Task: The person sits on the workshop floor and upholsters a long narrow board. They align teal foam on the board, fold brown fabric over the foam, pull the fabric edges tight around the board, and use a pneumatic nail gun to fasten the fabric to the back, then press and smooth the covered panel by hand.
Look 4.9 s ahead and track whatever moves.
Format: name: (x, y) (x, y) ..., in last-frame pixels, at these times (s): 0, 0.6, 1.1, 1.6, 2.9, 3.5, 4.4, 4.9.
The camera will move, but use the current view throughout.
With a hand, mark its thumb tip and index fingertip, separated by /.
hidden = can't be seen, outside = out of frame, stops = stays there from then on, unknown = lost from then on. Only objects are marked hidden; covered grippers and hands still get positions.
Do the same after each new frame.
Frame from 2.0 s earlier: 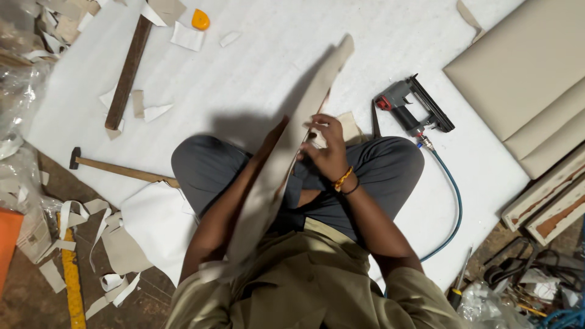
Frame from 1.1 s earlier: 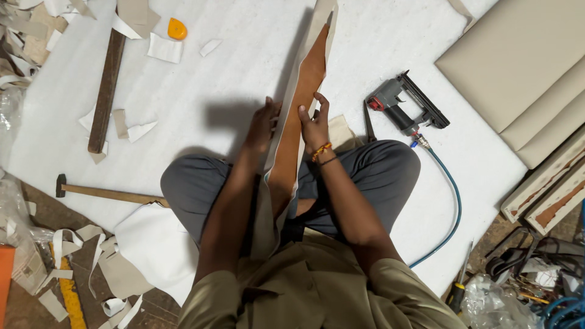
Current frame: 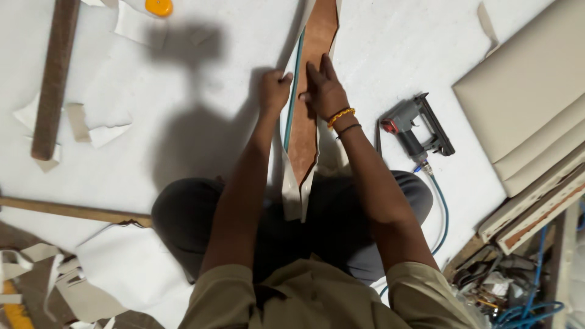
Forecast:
long narrow board wrapped in beige fabric: (308, 91) (306, 71) (304, 75) (307, 74) (371, 218) (339, 299) (314, 254) (286, 200)
left hand: (294, 71)/(288, 81) (290, 64)/(286, 69) (291, 63)/(289, 67) (296, 59)/(292, 64) (337, 300)/(375, 193) (288, 301)/(365, 273) (275, 276)/(326, 246) (269, 178)/(309, 179)
right hand: (301, 99)/(307, 60) (304, 94)/(308, 57) (307, 98)/(307, 56) (297, 87)/(330, 59) (335, 269)/(336, 216) outside/(359, 295) (410, 224)/(406, 191) (376, 98)/(345, 99)

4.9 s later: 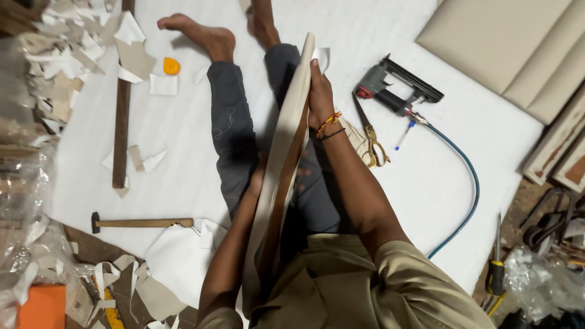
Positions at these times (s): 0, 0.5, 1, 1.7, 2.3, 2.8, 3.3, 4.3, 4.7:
long narrow board wrapped in beige fabric: (279, 169) (270, 158) (272, 169) (275, 169) (277, 167) (278, 168) (273, 169) (279, 164) (282, 167)
left hand: (260, 153)/(297, 150) (273, 147)/(268, 118) (282, 151)/(270, 121) (292, 142)/(267, 109) (285, 141)/(273, 111) (291, 138)/(269, 103) (282, 134)/(268, 97) (283, 137)/(270, 104) (288, 137)/(272, 105)
right hand: (315, 59)/(299, 74) (285, 72)/(284, 88) (285, 107)/(287, 111) (285, 91)/(282, 112) (286, 90)/(284, 107) (282, 91)/(280, 106) (277, 94)/(284, 104) (278, 89)/(284, 98) (287, 95)/(291, 105)

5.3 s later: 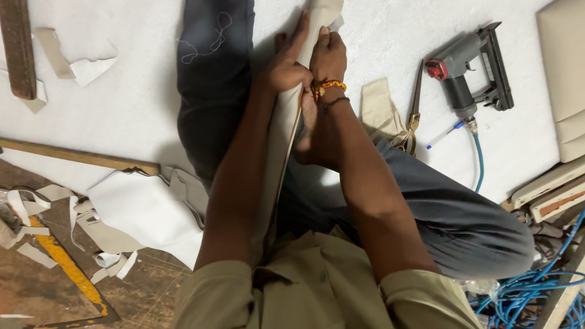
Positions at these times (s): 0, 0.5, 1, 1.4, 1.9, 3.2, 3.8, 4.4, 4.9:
long narrow board wrapped in beige fabric: (285, 123) (279, 128) (280, 134) (284, 135) (282, 134) (278, 140) stops
grey and red pneumatic nail gun: (468, 71) (468, 71) (468, 71) (467, 65) (397, 41) (426, 22) (433, 26) stops
left hand: (309, 82)/(308, 14) (307, 96)/(312, 28) (301, 106)/(305, 32) (299, 106)/(303, 33) (297, 103)/(304, 33) (305, 72)/(290, 4) (248, 49)/(347, 47) (300, 87)/(412, 102) (270, 41)/(308, 15)
right hand: (325, 24)/(320, 38) (318, 23)/(309, 32) (404, 30)/(406, 35) (434, 87)/(459, 77) (405, 61)/(409, 42) (407, 44)/(412, 28) (381, 65)/(381, 62) (364, 80)/(363, 78) (356, 81)/(353, 79)

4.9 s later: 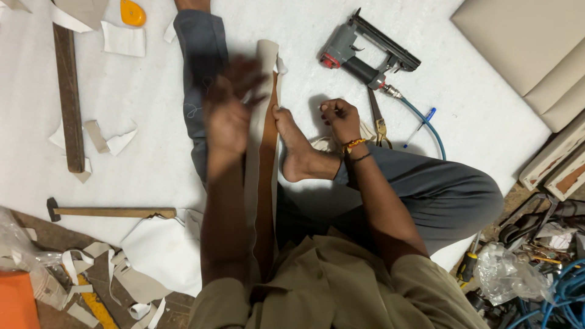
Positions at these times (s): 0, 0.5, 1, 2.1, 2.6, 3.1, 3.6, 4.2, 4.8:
long narrow board wrapped in beige fabric: (261, 164) (264, 165) (263, 162) (260, 167) (261, 170) (266, 163) (269, 163) (276, 159) (281, 165)
left hand: (223, 83)/(252, 63) (285, 99)/(265, 71) (289, 98)/(266, 73) (283, 109)/(261, 86) (271, 109)/(263, 94) (255, 101)/(260, 100) (257, 102)/(257, 84) (264, 84)/(274, 71) (290, 145)/(261, 107)
right hand: (325, 107)/(322, 106) (297, 117)/(294, 114) (295, 120)/(291, 117) (294, 129)/(294, 121) (302, 130)/(303, 126) (275, 116)/(273, 115) (266, 111)/(271, 118) (276, 83)/(288, 99) (286, 87)/(293, 101)

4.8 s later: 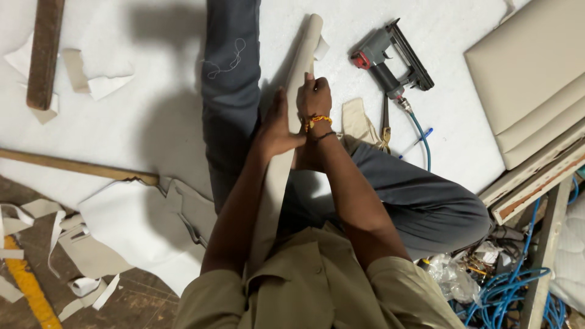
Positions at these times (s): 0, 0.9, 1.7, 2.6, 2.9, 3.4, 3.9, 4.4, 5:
long narrow board wrapped in beige fabric: (284, 151) (276, 139) (267, 140) (267, 142) (266, 148) (271, 146) (274, 149) stops
grey and red pneumatic nail gun: (390, 58) (390, 58) (390, 58) (390, 58) (390, 58) (388, 59) (339, 74) (328, 80) (345, 72)
left hand: (300, 132)/(280, 87) (285, 122)/(288, 86) (286, 123)/(270, 74) (288, 120)/(296, 79) (295, 133)/(287, 79) (294, 136)/(291, 82) stops
right hand: (308, 73)/(310, 89) (297, 77)/(299, 86) (296, 83)/(291, 91) (296, 85)/(290, 91) (291, 81)/(287, 90) (372, 81)/(385, 74) (353, 91)/(350, 76) (340, 97)/(334, 81) (358, 89)/(358, 67)

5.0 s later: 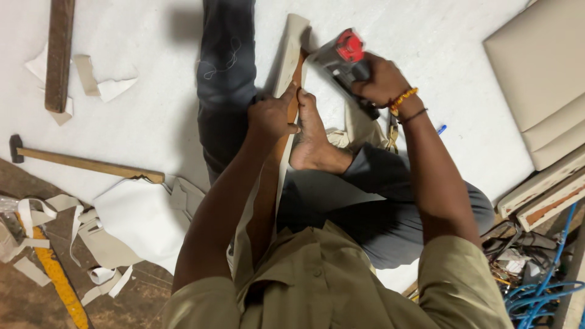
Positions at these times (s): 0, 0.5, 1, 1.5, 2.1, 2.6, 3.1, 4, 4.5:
grey and red pneumatic nail gun: (346, 68) (388, 67) (389, 71) stops
small cream cloth rag: (360, 128) (360, 128) (360, 128) (360, 128) (360, 128) (360, 128) (360, 128) (373, 126) (354, 106)
left hand: (296, 132)/(293, 81) (292, 129)/(289, 79) (315, 102)/(312, 83) (381, 153)/(391, 128) (479, 150)/(460, 163) (482, 176)/(489, 195) (357, 80)/(355, 80) (356, 91)/(355, 100) (331, 86)/(344, 86)
right hand: (358, 86)/(359, 62) (382, 89)/(379, 75) (426, 142)/(395, 132) (440, 155)/(398, 151) (521, 231)/(469, 175) (529, 227)/(495, 211) (357, 122)/(363, 115) (350, 127)/(352, 118) (350, 119)/(353, 111)

